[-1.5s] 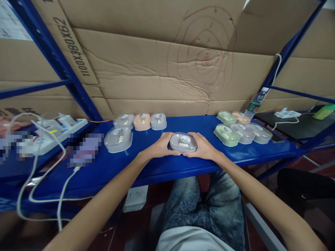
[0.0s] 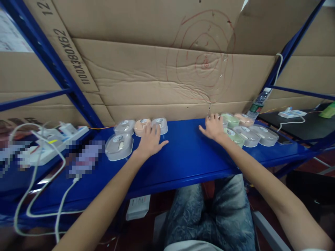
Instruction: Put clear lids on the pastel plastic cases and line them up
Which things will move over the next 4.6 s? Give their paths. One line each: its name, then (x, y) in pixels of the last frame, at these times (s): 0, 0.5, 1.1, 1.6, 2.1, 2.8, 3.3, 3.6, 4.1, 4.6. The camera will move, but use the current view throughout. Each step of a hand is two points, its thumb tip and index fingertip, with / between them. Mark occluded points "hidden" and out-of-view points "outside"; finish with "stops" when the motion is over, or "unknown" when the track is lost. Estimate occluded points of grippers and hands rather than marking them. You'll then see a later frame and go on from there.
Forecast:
gray plastic case: (211, 121) (219, 123) stops
gray plastic case: (160, 126) (177, 141) (181, 147) stops
clear oval lid: hidden (177, 139) (181, 144) (193, 132) (196, 133) (196, 133) (196, 133) (196, 133) (196, 132) (182, 146)
left hand: (170, 140)/(163, 125) (169, 135)/(172, 130) (180, 158)/(177, 133) (180, 160)/(178, 141) (180, 160)/(179, 138) (179, 160)/(176, 134) (177, 160)/(176, 135) (178, 160)/(177, 136) (178, 159)/(176, 134) (178, 159)/(176, 133)
right hand: (198, 126)/(204, 120) (178, 156)/(180, 130) (183, 155)/(182, 137) (191, 135)/(198, 129) (181, 157)/(180, 136) (191, 135)/(190, 130) (180, 156)/(180, 140) (186, 146)/(183, 134) (193, 137)/(196, 130) (182, 155)/(178, 141)

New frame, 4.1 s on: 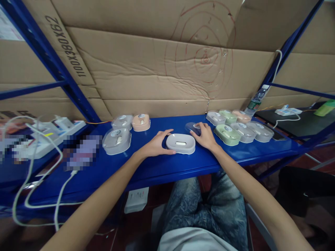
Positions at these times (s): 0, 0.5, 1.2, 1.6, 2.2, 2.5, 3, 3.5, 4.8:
gray plastic case: (181, 144) (180, 143) (189, 131) (203, 121) (205, 119) stops
gray plastic case: (117, 141) (117, 141) (117, 141) (117, 141) (114, 138) (151, 139) (176, 141) (177, 145) (194, 123)
clear oval lid: (194, 128) (180, 140) (189, 129) hidden hidden hidden hidden hidden hidden
clear oval lid: hidden hidden hidden hidden hidden hidden (177, 139) (192, 124) (193, 127)
left hand: (176, 153)/(174, 130) (176, 153)/(174, 128) (177, 151)/(175, 129) (176, 148)/(175, 132) (140, 139)/(128, 132) (155, 147)/(158, 136) (175, 154)/(172, 128) (173, 156)/(176, 137) (176, 154)/(175, 129)
right hand: (191, 133)/(194, 127) (179, 150)/(176, 137) (187, 136)/(191, 126) (198, 124)/(205, 116) (196, 122)/(202, 114) (181, 136)/(182, 122) (177, 151)/(177, 131) (190, 128)/(198, 120) (202, 119)/(191, 122)

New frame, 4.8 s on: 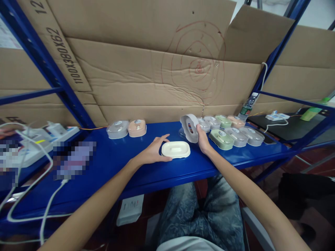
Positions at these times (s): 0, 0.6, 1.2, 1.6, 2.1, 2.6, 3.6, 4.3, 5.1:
gray plastic case: (189, 128) (172, 148) (173, 148) (173, 149) (175, 148) (175, 149) (174, 148) (174, 149) (196, 144)
clear oval lid: (183, 132) (183, 132) (183, 132) (183, 132) (187, 132) (185, 133) (170, 147) (170, 149) (196, 143)
right hand: (197, 124)/(186, 127) (174, 158)/(172, 141) (174, 159)/(172, 140) (174, 160)/(171, 142) (187, 135)/(186, 131) (183, 139)/(184, 130) (176, 157)/(168, 143) (175, 157)/(168, 145) (194, 151)/(200, 139)

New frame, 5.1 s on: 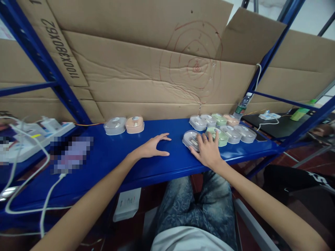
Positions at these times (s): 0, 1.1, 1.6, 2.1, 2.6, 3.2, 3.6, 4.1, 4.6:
gray plastic case: (192, 140) (198, 132) stops
peach plastic case: (135, 125) (134, 123) (159, 129) (169, 141) (171, 143) (160, 144) (167, 146) (167, 146) (172, 134)
clear oval lid: hidden hidden hidden (169, 139) (172, 139) (176, 130) stops
left hand: (170, 154)/(171, 133) (155, 133)/(148, 123) (160, 136)/(159, 132) (169, 150)/(167, 131) (169, 154)/(165, 127) (160, 155)/(160, 138) (168, 157)/(166, 134) (167, 157)/(163, 133) (165, 158)/(164, 132)
right hand: (190, 147)/(196, 136) (194, 138)/(200, 126) (186, 144)/(187, 128) (170, 150)/(169, 135) (173, 142)/(173, 132) (175, 132)/(179, 126) (167, 156)/(166, 142) (167, 152)/(168, 143) (177, 134)/(175, 134)

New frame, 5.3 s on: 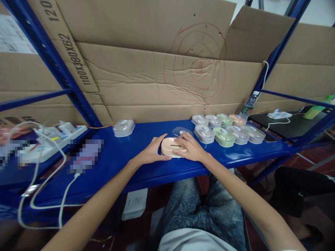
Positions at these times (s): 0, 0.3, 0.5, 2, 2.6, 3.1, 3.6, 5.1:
clear oval lid: (182, 132) (182, 132) (181, 131) (172, 143) stops
right hand: (173, 153)/(173, 143) (172, 156)/(172, 145) (180, 136)/(177, 130) (172, 153)/(166, 140) (172, 153)/(165, 139) (169, 154)/(168, 138) (169, 151)/(170, 138) (169, 154)/(167, 137)

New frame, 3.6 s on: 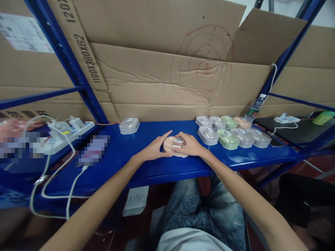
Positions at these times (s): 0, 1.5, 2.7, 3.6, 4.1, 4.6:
peach plastic case: (175, 146) (174, 144) (175, 145) (181, 133) (194, 124) (193, 123)
left hand: (173, 155)/(172, 131) (173, 156)/(171, 132) (173, 155)/(170, 132) (184, 134)/(181, 129) (196, 128)/(195, 120) (161, 121)/(156, 113)
right hand: (172, 151)/(174, 138) (173, 153)/(171, 136) (174, 155)/(175, 135) (186, 157)/(187, 145) stops

